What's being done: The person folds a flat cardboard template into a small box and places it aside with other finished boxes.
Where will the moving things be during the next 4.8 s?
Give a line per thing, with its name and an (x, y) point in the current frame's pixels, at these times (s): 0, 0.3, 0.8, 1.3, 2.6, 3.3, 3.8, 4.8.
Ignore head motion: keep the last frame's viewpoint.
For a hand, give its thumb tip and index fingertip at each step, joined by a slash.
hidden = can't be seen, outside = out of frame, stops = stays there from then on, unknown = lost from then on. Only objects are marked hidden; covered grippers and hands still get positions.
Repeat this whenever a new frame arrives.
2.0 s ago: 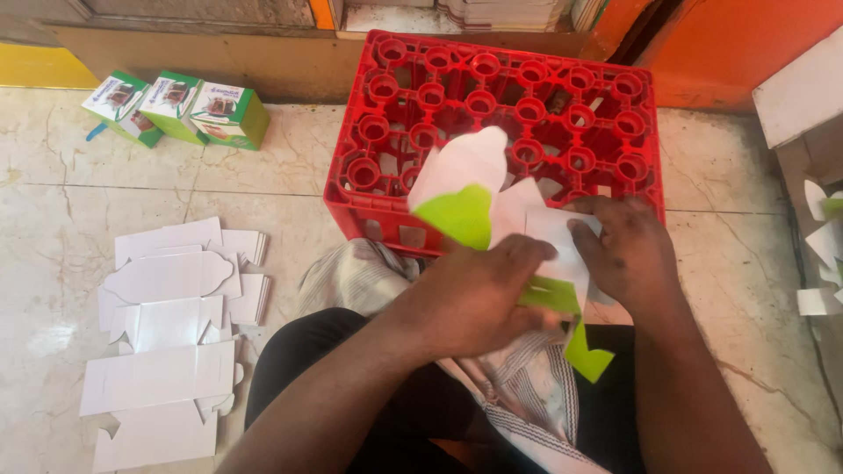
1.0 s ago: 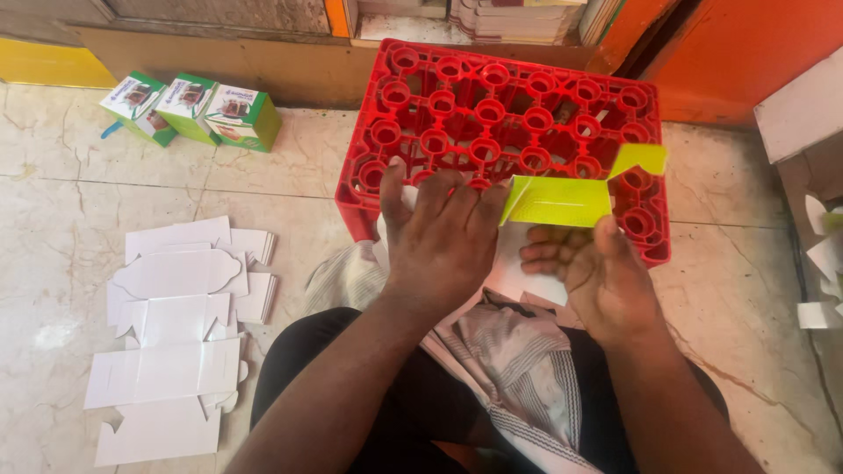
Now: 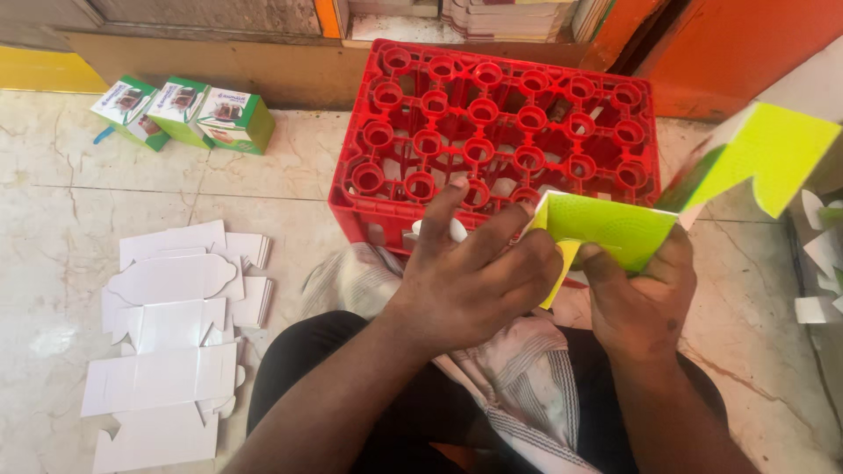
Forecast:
green and white cardboard box template: (606, 234) (606, 237) (608, 237) (614, 237) (622, 228) (627, 230) (625, 241) (624, 242)
left hand: (535, 273)/(544, 263) (538, 274)/(550, 269) (543, 269)/(552, 259) (543, 283)/(564, 273) (543, 271)/(560, 251) (561, 277)/(555, 248) (548, 284)/(569, 279) (554, 313)/(554, 308)
right hand: (589, 244)/(622, 212) (592, 246)/(605, 228) (594, 257)/(627, 219) (595, 257)/(620, 236) (617, 258)/(654, 232) (623, 264)/(633, 240) (609, 275)/(630, 249) (621, 272)/(627, 240)

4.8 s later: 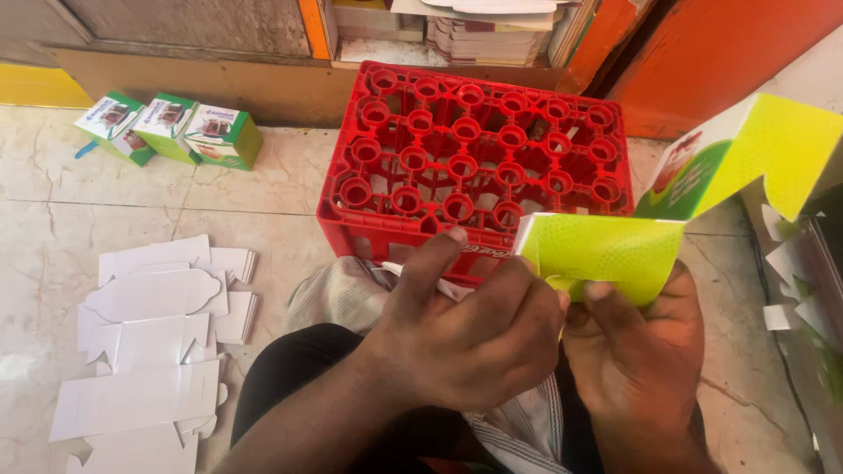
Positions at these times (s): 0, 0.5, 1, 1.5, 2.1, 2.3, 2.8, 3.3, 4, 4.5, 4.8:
green and white cardboard box template: (601, 253) (602, 249) (599, 267) (619, 254) (603, 251) (604, 248) (579, 213) (464, 224) (552, 178) (573, 182) (580, 160)
left hand: (536, 320)/(537, 315) (543, 310)/(543, 301) (537, 326)/(549, 301) (540, 328)/(552, 311) (536, 309)/(534, 315) (539, 310)/(533, 310) (602, 378)/(570, 359) (451, 204)/(432, 193) (514, 261)/(507, 208) (526, 267)/(516, 213) (501, 260)/(515, 241)
right hand: (599, 282)/(604, 252) (612, 276)/(613, 251) (588, 305)/(592, 270) (620, 290)/(620, 257) (620, 289)/(596, 258) (620, 287)/(599, 255) (615, 239)/(605, 198) (458, 295)/(450, 272) (529, 243)/(546, 205) (551, 230)/(556, 204) (580, 223)/(576, 199)

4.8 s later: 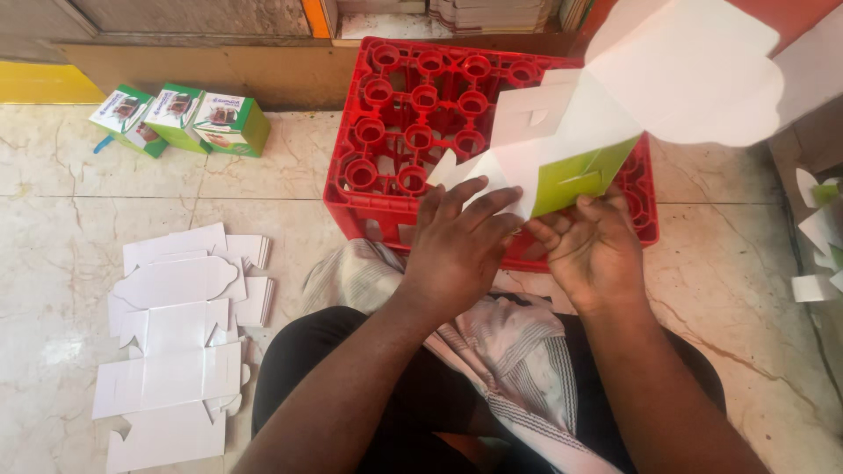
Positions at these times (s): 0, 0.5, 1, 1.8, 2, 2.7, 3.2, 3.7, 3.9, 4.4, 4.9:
green and white cardboard box template: (586, 132) (603, 152) (588, 165) (588, 183) (587, 187) (538, 160) (550, 172) (570, 187) (570, 190) (555, 188) (566, 191)
left hand: (504, 240)/(517, 220) (496, 227)/(490, 214) (506, 249)/(512, 233) (503, 246)/(507, 235) (502, 248)/(511, 232) (505, 220)/(490, 192) (497, 232)/(492, 220) (506, 254)/(508, 243) (502, 252)/(505, 237) (498, 240)/(499, 227) (506, 250)/(510, 234)
right hand: (587, 199)/(583, 174) (609, 186)/(591, 171) (556, 207)/(553, 183) (539, 224)/(546, 198) (538, 225)/(542, 209) (535, 230)/(537, 213) (529, 244)/(520, 232) (532, 234)/(529, 216) (535, 236)/(528, 233) (530, 241)/(527, 235) (536, 237)/(533, 243)

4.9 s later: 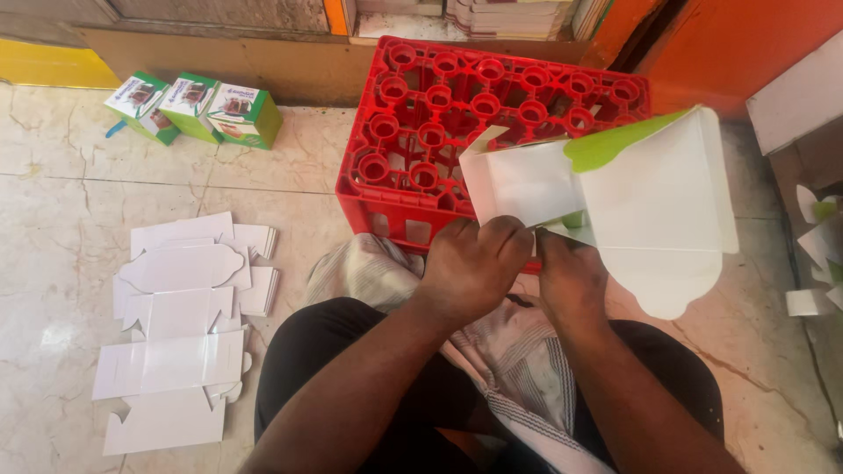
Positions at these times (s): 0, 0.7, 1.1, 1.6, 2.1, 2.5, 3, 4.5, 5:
green and white cardboard box template: (577, 195) (535, 171) (514, 178) (522, 167) (520, 161) (538, 181) (559, 202) (523, 174) (538, 181)
left hand: (516, 251)/(521, 235) (513, 239)/(506, 225) (510, 229)/(493, 220) (513, 228)/(503, 216) (520, 220)/(506, 194) (539, 266)/(533, 235) (499, 215)/(470, 176) (511, 214)/(473, 188) (502, 241)/(534, 215)
right hand: (545, 240)/(541, 246) (545, 216)/(550, 205) (543, 223)/(556, 198) (552, 208)/(562, 191) (568, 209)/(563, 187) (540, 228)/(546, 203) (630, 195)/(562, 171) (539, 225)/(550, 211) (557, 233)/(561, 225)

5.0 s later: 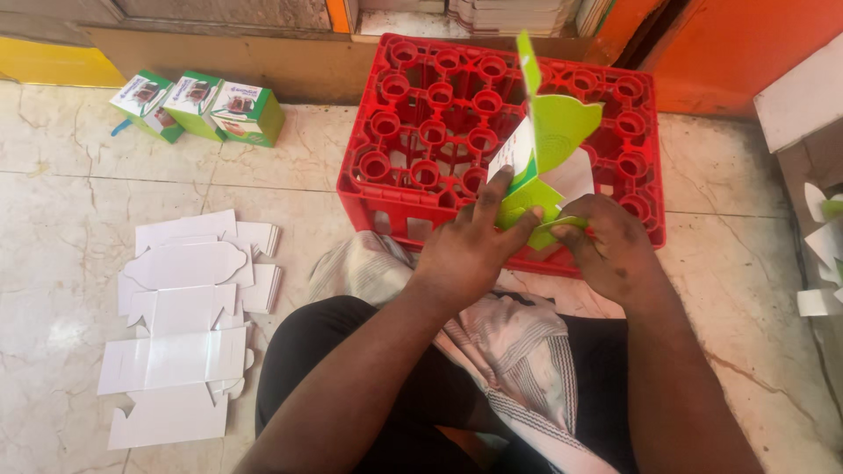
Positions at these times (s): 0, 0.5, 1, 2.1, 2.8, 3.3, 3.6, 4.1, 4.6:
green and white cardboard box template: (540, 178) (541, 175) (530, 179) (529, 173) (527, 174) (524, 164) (562, 167) (546, 177) (550, 172)
left hand: (504, 239)/(536, 213) (501, 236)/(545, 213) (509, 227)/(510, 207) (516, 227)/(510, 208) (521, 229)/(514, 212) (518, 224)/(510, 183) (543, 248)/(519, 187) (489, 194)/(485, 164) (490, 194)/(478, 168)
right hand: (559, 230)/(563, 223) (558, 234)/(561, 229) (535, 245)/(548, 229) (556, 213)/(574, 185) (565, 209)/(571, 194) (556, 206)/(572, 179) (562, 196)/(569, 169) (544, 213)/(604, 166) (560, 212)/(617, 164)

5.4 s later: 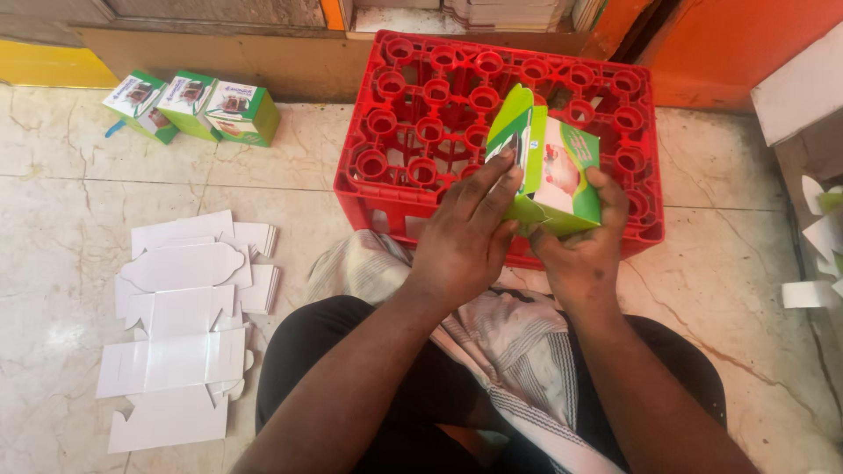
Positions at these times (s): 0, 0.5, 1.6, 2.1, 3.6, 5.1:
green and white cardboard box template: (543, 169) (507, 195) (529, 229) (527, 222) (514, 243) (523, 215)
left hand: (512, 225)/(516, 170) (490, 201)/(475, 178) (511, 236)/(519, 221) (518, 237)/(509, 225) (502, 251)/(507, 193) (532, 254)/(510, 202)
right hand: (534, 229)/(592, 173) (548, 220)/(559, 210) (560, 224)/(564, 182) (534, 245)/(547, 185) (498, 303)/(545, 182) (551, 239)/(542, 203)

